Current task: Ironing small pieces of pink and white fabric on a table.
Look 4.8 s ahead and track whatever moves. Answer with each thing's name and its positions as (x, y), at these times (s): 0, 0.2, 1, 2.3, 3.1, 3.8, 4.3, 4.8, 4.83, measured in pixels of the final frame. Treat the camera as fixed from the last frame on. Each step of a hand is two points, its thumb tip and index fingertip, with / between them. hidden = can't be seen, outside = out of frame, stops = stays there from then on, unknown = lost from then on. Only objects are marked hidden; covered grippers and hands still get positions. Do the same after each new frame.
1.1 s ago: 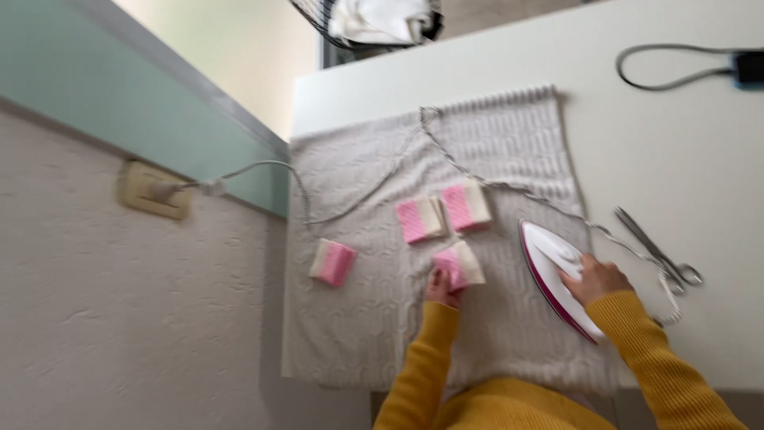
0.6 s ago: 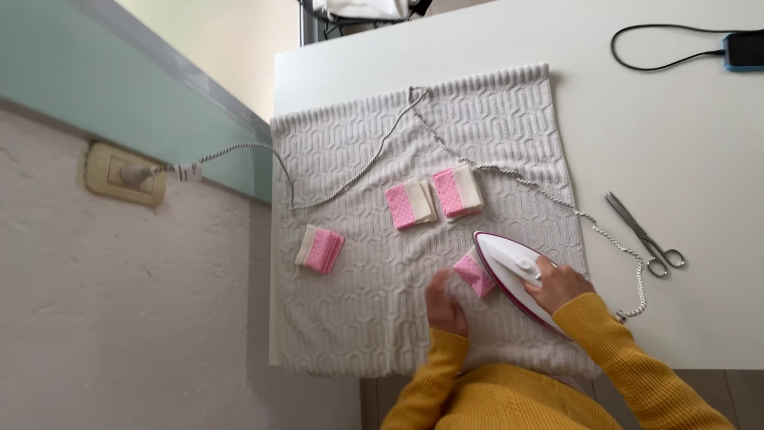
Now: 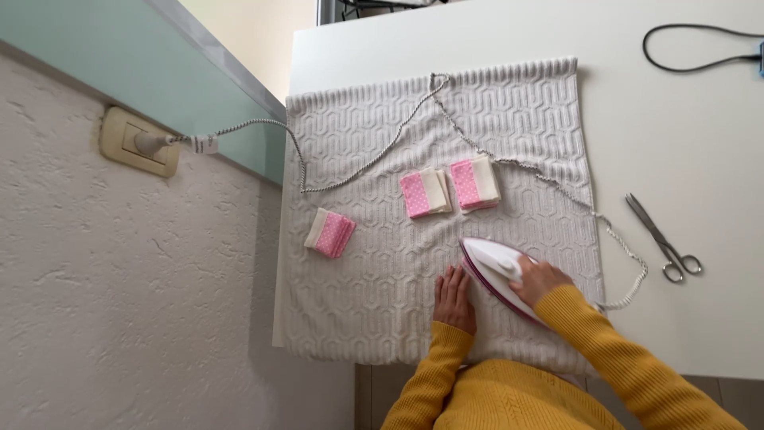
white and magenta iron: (506, 275) (504, 275) (492, 270) (545, 272) (566, 271) (502, 271) (497, 273) stops
left hand: (461, 300)/(464, 272) (462, 298)/(461, 277) (469, 300)/(459, 276) (475, 257)/(463, 243) (493, 264)/(497, 254) (465, 299)/(464, 289) (461, 300)/(465, 296) stops
right hand: (512, 287)/(522, 265) (509, 286)/(520, 270) (500, 278)/(515, 266) (552, 277)/(566, 265) (575, 278)/(594, 273) (510, 282)/(518, 262) (505, 283)/(513, 269) stops

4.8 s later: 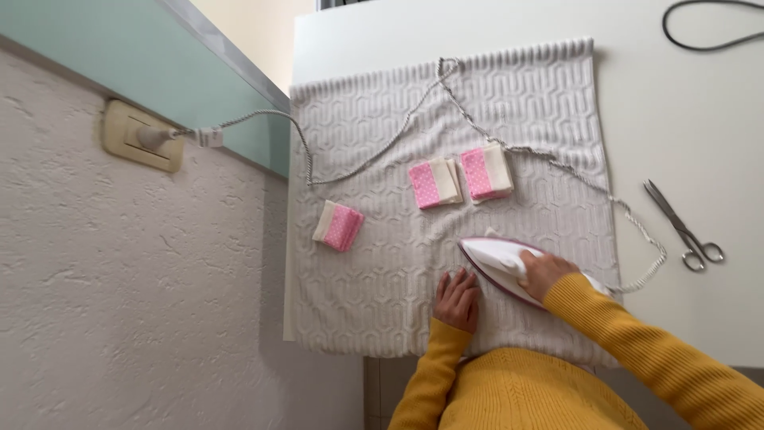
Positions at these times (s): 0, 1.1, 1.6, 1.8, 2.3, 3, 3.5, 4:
white and magenta iron: (509, 268) (505, 262) (517, 264) (521, 266) (514, 257) (503, 269) (508, 272) (539, 264)
left hand: (473, 292)/(475, 289) (473, 293)/(473, 287) (480, 292)/(472, 263) (479, 292)/(472, 264) (478, 291)/(469, 266) (457, 288)/(464, 280) (460, 286)/(465, 280) (475, 249)/(465, 252)
right hand: (519, 277)/(526, 263) (518, 275)/(527, 261) (529, 273)/(535, 250) (531, 269)/(538, 251) (526, 264)/(535, 252) (514, 280)/(522, 260) (518, 281)/(527, 265) (553, 269)/(561, 257)

